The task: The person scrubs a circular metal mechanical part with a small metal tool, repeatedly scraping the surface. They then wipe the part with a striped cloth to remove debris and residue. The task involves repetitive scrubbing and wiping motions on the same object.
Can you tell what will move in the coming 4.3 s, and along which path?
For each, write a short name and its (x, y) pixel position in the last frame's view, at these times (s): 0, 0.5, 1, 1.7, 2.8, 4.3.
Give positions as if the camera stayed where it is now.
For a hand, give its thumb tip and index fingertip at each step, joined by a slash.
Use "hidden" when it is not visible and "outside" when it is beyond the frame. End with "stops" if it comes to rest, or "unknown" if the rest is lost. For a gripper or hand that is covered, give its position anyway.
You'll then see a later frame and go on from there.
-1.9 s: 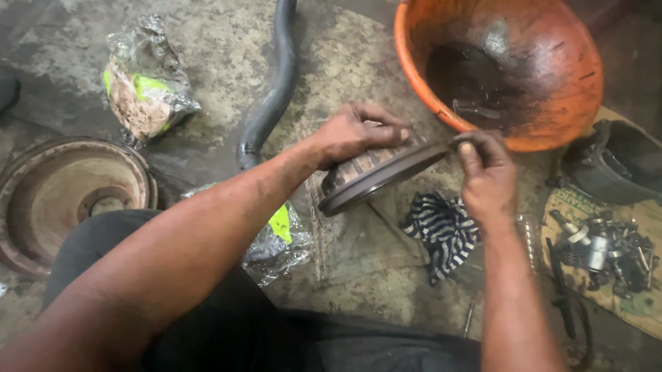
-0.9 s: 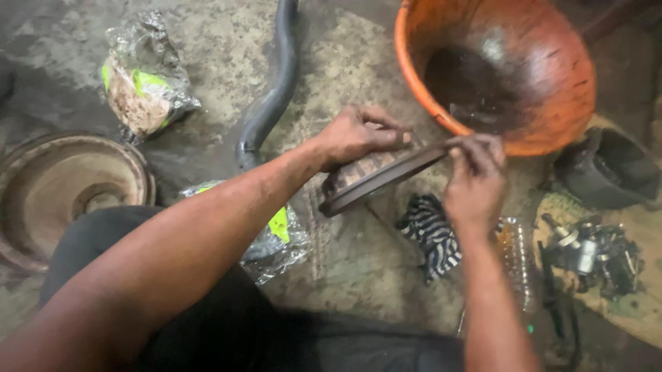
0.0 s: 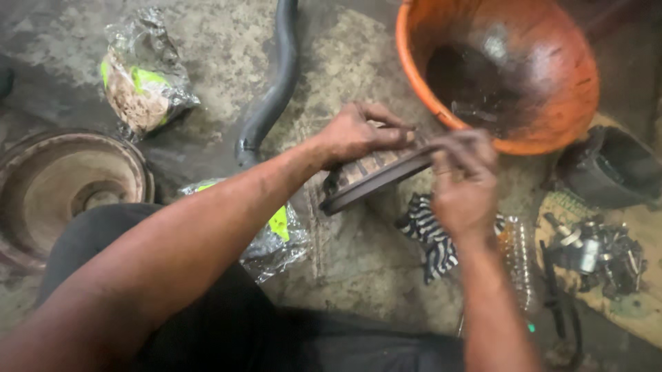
small scraping tool: hidden hidden hidden hidden (490, 163) (507, 160)
left hand: (403, 137)/(405, 130) (401, 138)/(404, 130) (394, 147)/(405, 136) (389, 143)/(403, 131) (391, 141)/(402, 129) (395, 139)/(402, 129)
right hand: (433, 151)/(431, 147) (455, 138)/(454, 130) (433, 164)/(429, 157) (453, 152)/(448, 143) (436, 157)/(437, 146) (453, 140)/(451, 130)

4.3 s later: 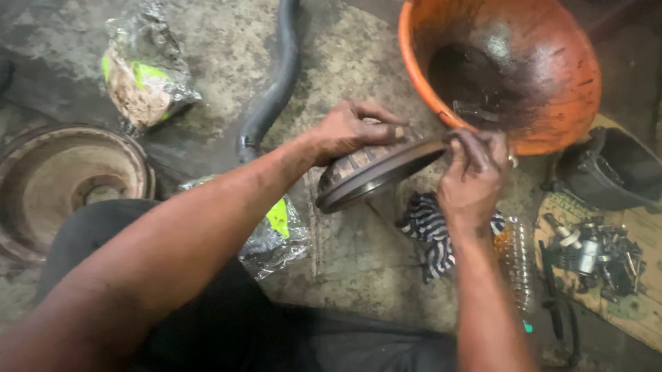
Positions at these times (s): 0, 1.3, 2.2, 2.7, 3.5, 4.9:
finned circular metal drum: (379, 168) (368, 173) (366, 173) (376, 172) (378, 172) (383, 170)
small scraping tool: (509, 158) (478, 153) (475, 153) (507, 161) hidden hidden
right hand: (455, 138)/(453, 127) (415, 157)/(410, 149) (410, 158)/(405, 141) (451, 144)/(450, 131) (457, 135)/(456, 127) (454, 130)/(454, 120)

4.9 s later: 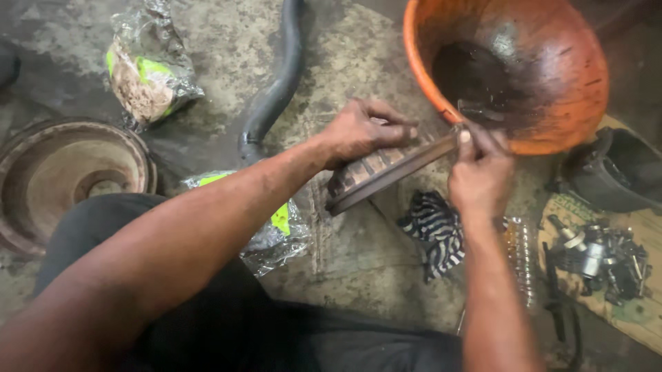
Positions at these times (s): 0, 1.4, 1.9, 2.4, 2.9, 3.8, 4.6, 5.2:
small scraping tool: hidden (517, 152) (484, 160) hidden hidden hidden hidden hidden
right hand: (460, 130)/(460, 120) (457, 132)/(458, 125) (428, 154)/(426, 151) (459, 136)/(462, 127) (450, 149)/(451, 142) (448, 143)/(447, 127) (447, 133)/(450, 122) (452, 129)/(452, 117)

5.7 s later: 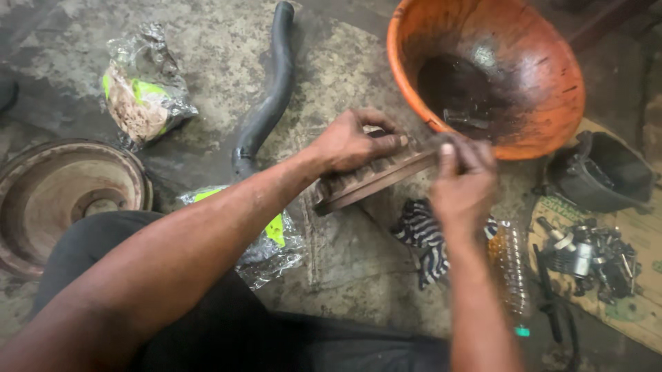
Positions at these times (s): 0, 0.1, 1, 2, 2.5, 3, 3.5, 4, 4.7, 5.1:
finned circular metal drum: (376, 176) (376, 176) (366, 180) (373, 170) (365, 173) (359, 175) (369, 168) (368, 163) (364, 175) (358, 169)
small scraping tool: hidden hidden hidden hidden hidden (470, 157) (423, 214) (357, 314) hidden hidden
striped cloth: (426, 240) (426, 240) (426, 240) (426, 240) (426, 240) (426, 240) (426, 240) (433, 207) (388, 81) (326, 267)
left hand: (400, 144)/(397, 137) (400, 145)/(396, 139) (402, 149)/(399, 139) (400, 135)/(397, 130) (397, 139)/(395, 136) (391, 140)/(388, 138) (391, 128)/(386, 130) (387, 116)/(386, 110) (384, 114)/(377, 112) (386, 105)/(389, 103)
right hand: (447, 150)/(449, 138) (450, 146)/(454, 130) (422, 160)/(423, 151) (445, 149)/(445, 137) (422, 156)/(422, 151) (415, 171)/(405, 165) (402, 229)/(401, 208) (455, 198)/(456, 171) (434, 85)/(438, 93) (366, 262)/(379, 257)

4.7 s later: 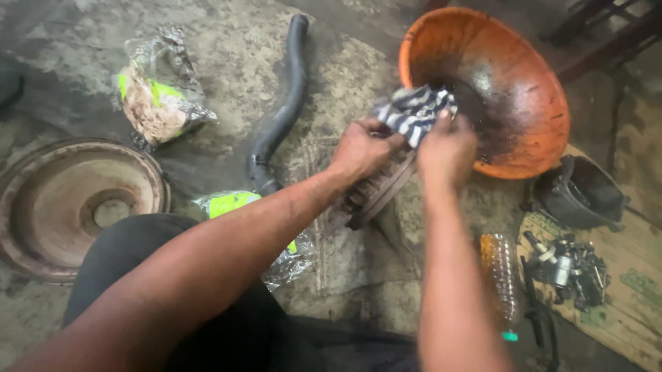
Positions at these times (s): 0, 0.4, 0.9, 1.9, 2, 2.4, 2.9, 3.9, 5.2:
small scraping tool: hidden hidden hidden hidden hidden (405, 263) (460, 179) (496, 196) (499, 189)
striped cloth: (416, 112) (362, 273) (427, 137) (491, 279) stops
left hand: (401, 136)/(393, 134) (403, 129)/(403, 127) (420, 154)/(417, 147) (413, 149)/(413, 144) (410, 147)/(407, 146) (417, 163)/(419, 155) stops
right hand: (445, 114)/(445, 120) (380, 269)/(390, 264) (443, 132)/(428, 132) (381, 308)/(392, 294) (363, 323)/(376, 311) (402, 259)/(404, 247) (465, 190)/(468, 177) (449, 186)/(448, 174) (449, 184)/(445, 174)

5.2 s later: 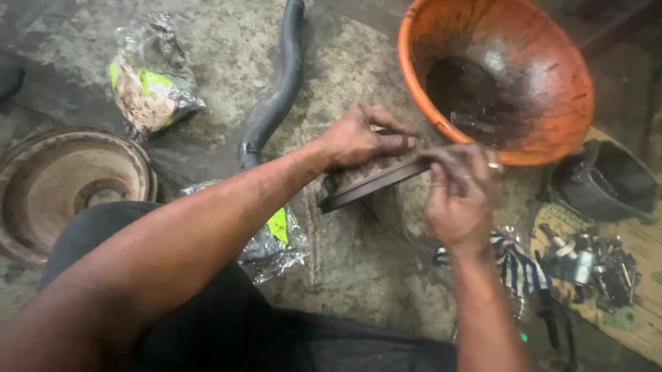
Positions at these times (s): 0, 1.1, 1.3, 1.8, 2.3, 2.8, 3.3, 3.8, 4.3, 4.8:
small scraping tool: (492, 165) (490, 166) (498, 167) (456, 151) (450, 149) (484, 158) (484, 192) (478, 178) (456, 173) (451, 162)
left hand: (408, 144)/(413, 136) (407, 145)/(414, 135) (405, 145)/(407, 140) (407, 144)/(413, 133) (407, 143)/(415, 134) (409, 143)/(413, 140) (400, 140)/(405, 133) (401, 142)/(407, 135) (399, 159)/(413, 147) (401, 151)/(412, 141)
right hand: (444, 165)/(439, 154) (444, 161)/(440, 153) (440, 162)/(437, 153) (447, 159)/(444, 153) (447, 152)/(443, 147) (438, 159)/(435, 151) (487, 173)/(496, 164) (482, 180)/(488, 157) (456, 181)/(459, 160) (452, 168)/(450, 162)

